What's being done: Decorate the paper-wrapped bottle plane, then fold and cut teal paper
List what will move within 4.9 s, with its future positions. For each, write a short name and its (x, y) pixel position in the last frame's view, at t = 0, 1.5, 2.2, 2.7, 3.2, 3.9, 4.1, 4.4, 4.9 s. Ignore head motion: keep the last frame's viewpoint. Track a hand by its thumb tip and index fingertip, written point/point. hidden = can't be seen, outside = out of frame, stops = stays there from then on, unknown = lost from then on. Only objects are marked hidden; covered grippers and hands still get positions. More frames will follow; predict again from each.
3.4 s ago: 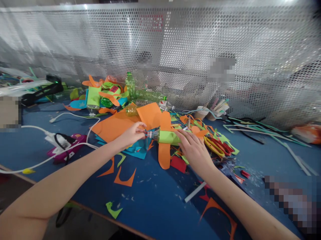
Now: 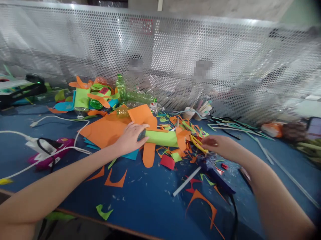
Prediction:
paper-wrapped bottle plane with orange wings: (160, 138) (159, 146) (158, 146) (158, 146) (162, 146) (165, 145) (165, 144) stops
blue hot glue gun: (213, 172) (178, 150) (178, 149) (174, 149) (187, 148) (197, 146) (210, 147) (218, 154) (216, 166)
left hand: (147, 137)/(149, 128) (156, 150)/(156, 139) (157, 152)/(153, 140) (157, 151)/(153, 140) (156, 151)/(153, 141) (156, 151)/(152, 141) (155, 150)/(153, 140) (154, 149)/(154, 140) (153, 147)/(154, 139)
right hand: (201, 147)/(200, 145) (170, 150)/(172, 165) (169, 151)/(173, 163) (166, 152)/(170, 162) (177, 149)/(183, 163) (187, 146)/(192, 160) (201, 147)/(197, 157) (215, 160)/(221, 160) (204, 156)/(210, 156)

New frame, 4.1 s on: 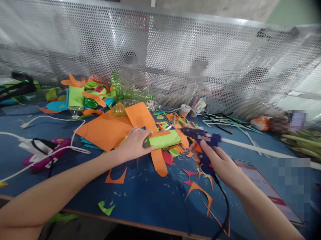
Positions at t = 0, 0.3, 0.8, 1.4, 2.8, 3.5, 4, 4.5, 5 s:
blue hot glue gun: (206, 140) (213, 147) (211, 158) (211, 162) stops
left hand: (154, 147)/(152, 136) (153, 146)/(152, 137) (152, 144)/(152, 136) (152, 146)/(153, 137) (152, 150)/(154, 141) (152, 151)/(154, 139) (152, 147)/(154, 137) (150, 140)/(151, 130) (161, 161)/(163, 153)
right hand: (198, 140)/(194, 151) (210, 153)/(215, 152) (200, 150)/(205, 150) (177, 141)/(168, 135) (174, 140)/(173, 136) (182, 136)/(182, 126) (173, 145)/(168, 135) (200, 128)/(199, 121) (210, 133)/(206, 133)

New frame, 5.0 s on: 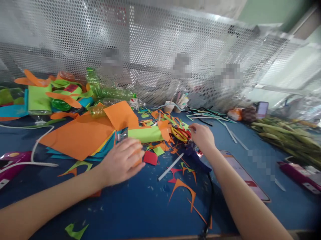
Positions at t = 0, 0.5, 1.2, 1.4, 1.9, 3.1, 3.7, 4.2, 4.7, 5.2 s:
purple marker: hidden hidden hidden hidden (176, 120) (147, 153) (153, 155) (155, 157) (156, 153) (156, 148)
left hand: (142, 163)/(144, 154) (150, 180)/(153, 170) (150, 178)/(153, 169) (150, 179)/(154, 169) (150, 181)/(152, 169) (139, 155)/(143, 153) (144, 161)/(148, 162) (145, 162)/(149, 158) (139, 170)/(137, 152) (129, 162)/(129, 162)
right hand: (192, 128)/(188, 129) (175, 133)/(171, 132) (163, 124)/(164, 120) (163, 123)/(164, 121) (172, 112)/(170, 114) (147, 145)/(149, 151) (148, 149)/(153, 156) (151, 151)/(156, 159) unknown

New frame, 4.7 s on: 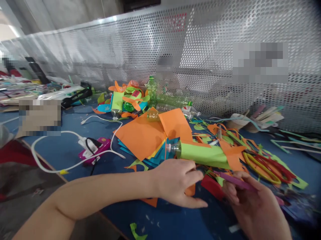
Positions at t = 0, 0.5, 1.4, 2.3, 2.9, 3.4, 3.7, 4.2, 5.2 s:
purple marker: (233, 191) (234, 185) (219, 188) (224, 192) (222, 201) (221, 198) (216, 192) (218, 193) (222, 197)
left hand: (208, 206)/(199, 176) (187, 184)/(187, 183) (193, 216)/(192, 192) (192, 214)/(192, 198) stops

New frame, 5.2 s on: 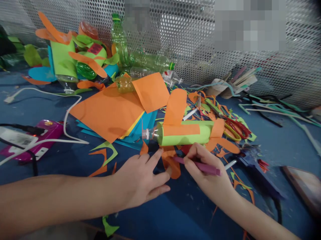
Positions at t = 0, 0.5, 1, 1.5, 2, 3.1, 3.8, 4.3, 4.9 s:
purple marker: (198, 166) (197, 160) (197, 160) (194, 158) (194, 158) (195, 159) stops
right hand: (187, 157)/(194, 165) (185, 150)/(191, 158) (184, 151)/(190, 157) (181, 152)/(185, 155) (181, 151)/(186, 156) (182, 152)/(188, 157) (183, 151)/(189, 157) stops

